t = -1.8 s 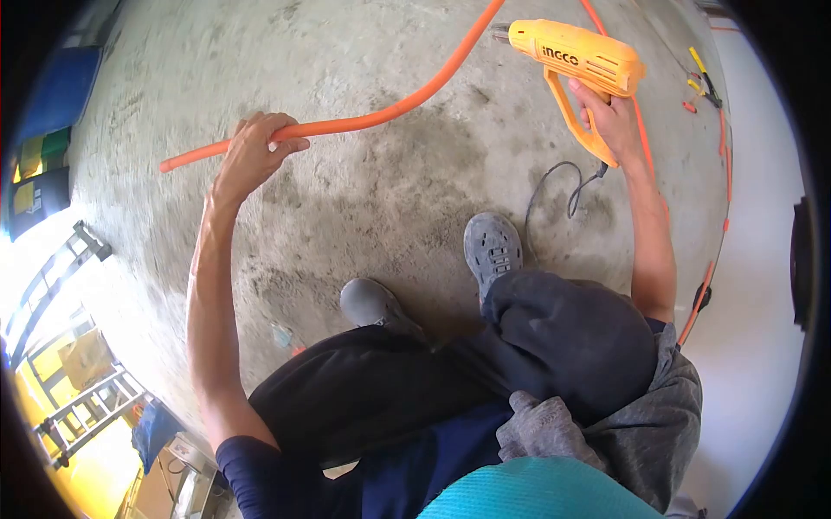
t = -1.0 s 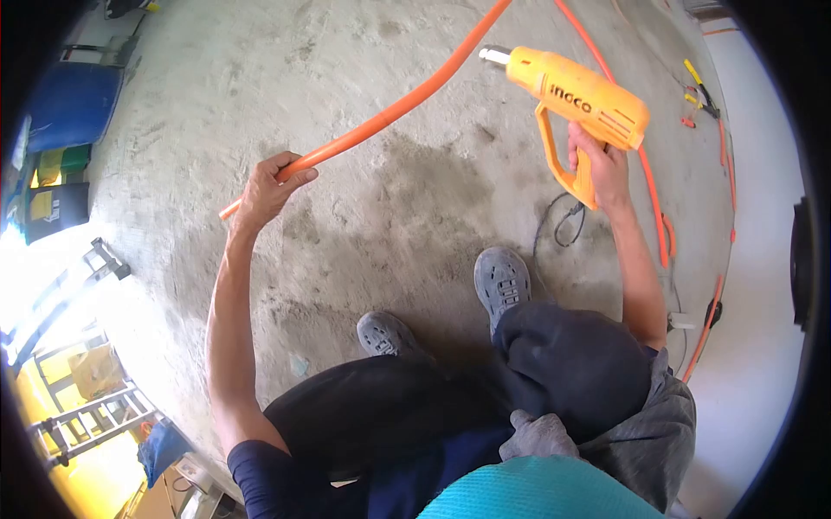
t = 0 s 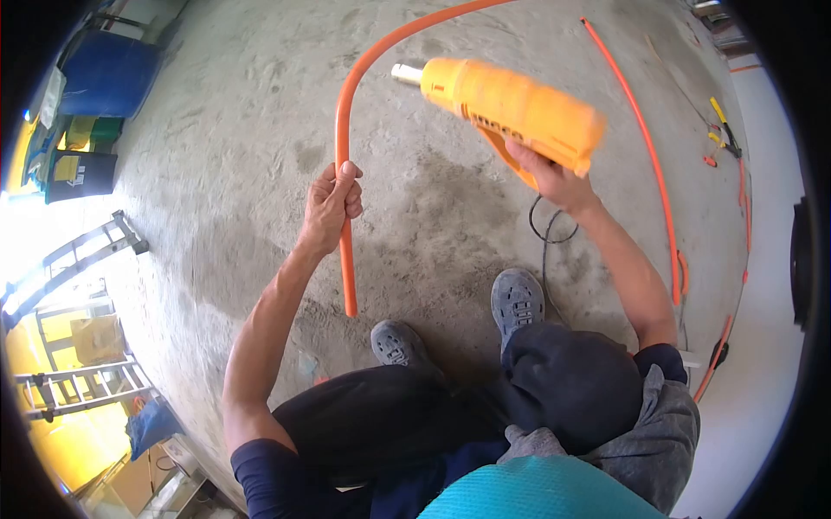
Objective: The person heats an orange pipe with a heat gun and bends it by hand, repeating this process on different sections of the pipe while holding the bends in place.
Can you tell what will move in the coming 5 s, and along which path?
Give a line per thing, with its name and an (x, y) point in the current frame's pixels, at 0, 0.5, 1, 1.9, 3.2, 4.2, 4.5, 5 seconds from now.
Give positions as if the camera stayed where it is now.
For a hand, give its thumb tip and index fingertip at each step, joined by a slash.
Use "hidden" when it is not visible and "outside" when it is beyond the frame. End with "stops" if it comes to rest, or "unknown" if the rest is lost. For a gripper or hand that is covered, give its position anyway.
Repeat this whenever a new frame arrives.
bent orange pipe: (365, 61) (400, 65) (407, 93) (391, 135) (408, 128) (423, 132) (428, 154) (437, 172)
yellow heat gun: (512, 110) (520, 73) (460, 139) (477, 103) (482, 114) (494, 156) (476, 104) (403, 149)
left hand: (350, 160)/(360, 175) (367, 176)/(379, 190) (386, 187)/(398, 192) (404, 205)/(408, 206) (435, 203)/(436, 208) (452, 207)/(459, 215) (462, 211)/(466, 219) (467, 209)/(473, 215)
right hand: (510, 147)/(509, 124) (513, 97)/(514, 89) (467, 164)/(466, 153) (479, 120)/(486, 125) (484, 133)/(492, 134) (510, 172)/(505, 163) (488, 119)/(491, 110) (419, 133)/(432, 110)

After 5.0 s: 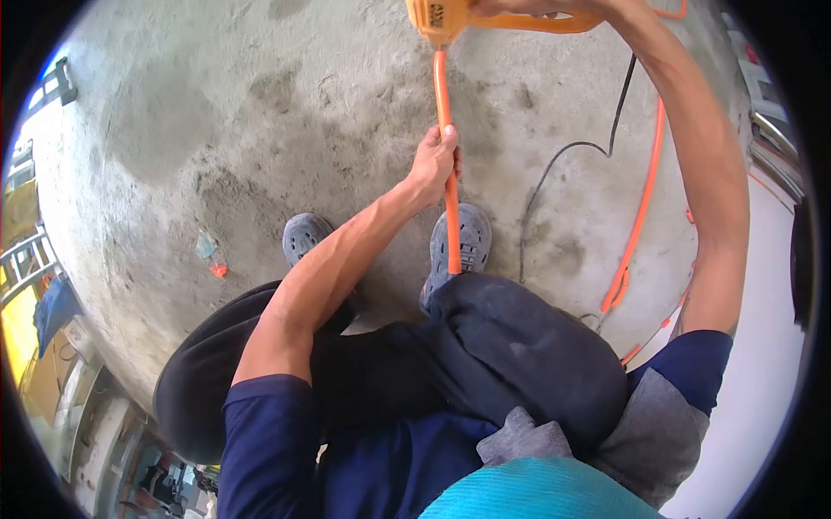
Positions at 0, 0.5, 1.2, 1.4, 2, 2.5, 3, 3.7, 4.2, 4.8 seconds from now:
bent orange pipe: (440, 67) (444, 94) (474, 15) (478, 15) (490, 15) (506, 15) (513, 15) (506, 11) (486, 13) (491, 20)
yellow heat gun: (441, 18) (442, 32) (607, 55) (584, 56) (552, 88) (566, 62) (555, 79) (598, 46) (583, 44) (614, 30)
left hand: (456, 122)/(458, 131) (461, 127)/(462, 140) (452, 102)/(445, 115) (449, 96)/(444, 115) (460, 92)/(458, 111) (468, 85)/(473, 100) (463, 66)/(471, 81) (479, 96)/(488, 111) (488, 119)/(483, 128) (501, 132)/(494, 137)
right hand: (483, 9)/outside (493, 52)/(506, 37) (594, 60)/(590, 63) (575, 67)/(571, 72) (552, 111)/(548, 113) (558, 73)/(553, 80) (550, 96)/(543, 99) (586, 58)/(582, 66) (578, 68)/(581, 77) (607, 38)/(614, 56)

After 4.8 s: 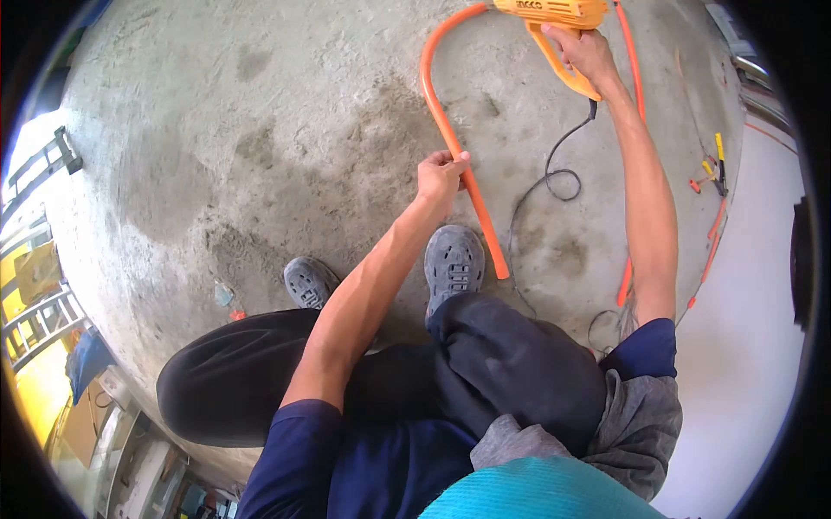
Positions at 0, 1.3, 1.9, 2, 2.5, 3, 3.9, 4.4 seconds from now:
bent orange pipe: (432, 39) (439, 95) (438, 65) (435, 65) (442, 47) (455, 66) (444, 18) (489, 22)
yellow heat gun: (552, 12) (457, 43) (299, 84) (296, 100) (291, 107) (292, 96) (508, 69) (491, 106)
left hand: (468, 148)/(464, 154) (482, 154)/(473, 156) (505, 131)/(498, 139) (505, 132)/(497, 140) (514, 141)/(504, 143) (512, 141)/(501, 144) (442, 90)/(395, 72) (458, 21)/(446, 24)
right hand: (547, 22)/(561, 39) (476, 59)/(479, 42) (320, 55)/(336, 41) (307, 72)/(323, 58) (296, 92)/(311, 77) (300, 78)/(301, 54) (501, 79)/(494, 88) (486, 126)/(472, 133)

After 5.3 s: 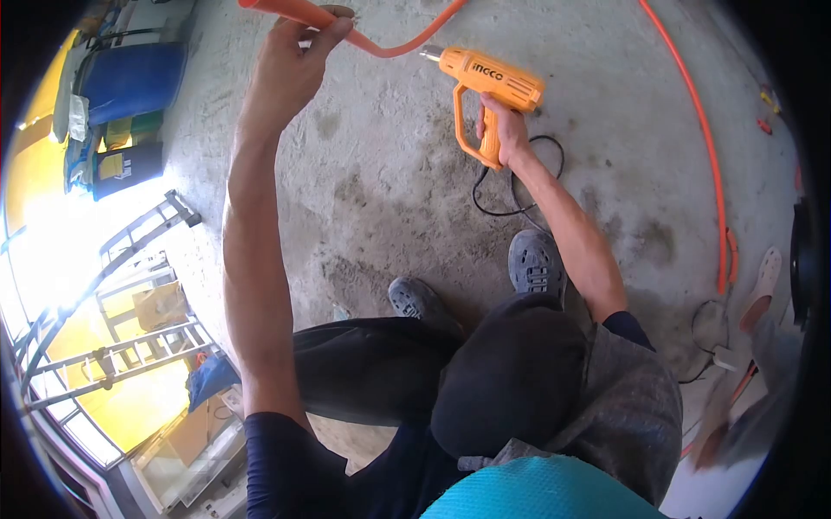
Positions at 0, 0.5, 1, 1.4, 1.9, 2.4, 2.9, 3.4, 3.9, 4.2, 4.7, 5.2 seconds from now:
bent orange pipe: (403, 49) (361, 37) (421, 32) (423, 33) (407, 39) (398, 57) (436, 68) (449, 64) (453, 71) (455, 68) (459, 67) (461, 76)
yellow heat gun: (491, 78) (468, 81) (498, 69) (485, 80) (517, 48) (522, 23) (501, 28) (522, 38) (507, 19) (519, 51) (516, 69) (504, 33)
left hand: (343, 23)/(346, 15) outside outside outside outside (480, 172)/(493, 148) (538, 210)/(547, 192) (543, 216)/(550, 201) (551, 209)/(556, 196) (556, 210)/(561, 194) stops
right hand: (483, 90)/(481, 96) (460, 102)/(458, 107) (489, 81)/(491, 84) (474, 98)/(474, 102) (503, 59)/(506, 63) (521, 40)/(527, 47) (508, 46)/(521, 50) (531, 53)/(542, 56) (519, 44)/(531, 35) (534, 75)/(537, 63) (534, 87)/(535, 75) (518, 52)/(523, 43)

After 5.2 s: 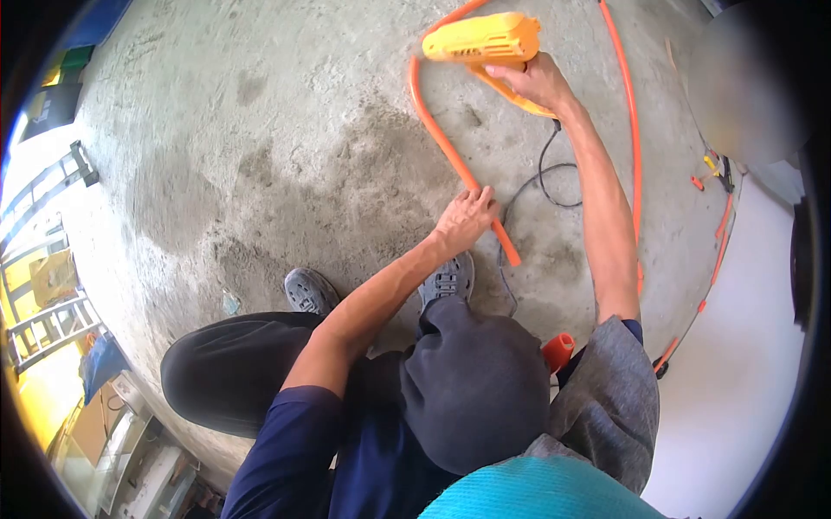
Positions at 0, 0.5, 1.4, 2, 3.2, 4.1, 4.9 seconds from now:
bent orange pipe: (414, 67) (422, 45) (429, 42) (437, 34) (425, 107) (422, 67) (425, 70)
yellow heat gun: (483, 40) (523, 39) (543, 42) (533, 35) (414, 84) hidden hidden
right hand: (491, 63)/(497, 55) (516, 58)/(518, 61) (528, 58)/(529, 66) (515, 60)/(521, 51) (438, 79)/(460, 63) (388, 51)/(397, 33) (381, 49)/(391, 33)

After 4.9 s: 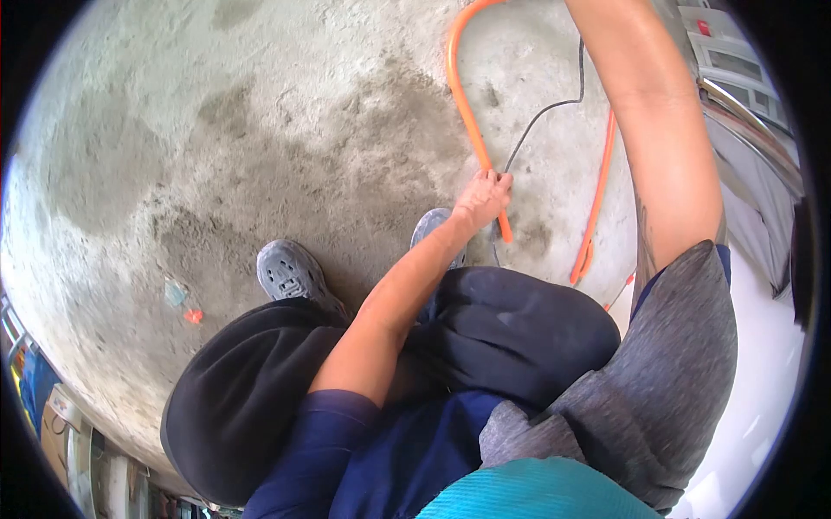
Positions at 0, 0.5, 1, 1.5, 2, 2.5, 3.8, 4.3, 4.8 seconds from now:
bent orange pipe: (453, 36) (459, 34) (466, 32) (473, 30) (473, 42) (480, 28) (478, 24) stops
yellow heat gun: hidden hidden hidden (686, 165) (631, 120) (633, 111) stops

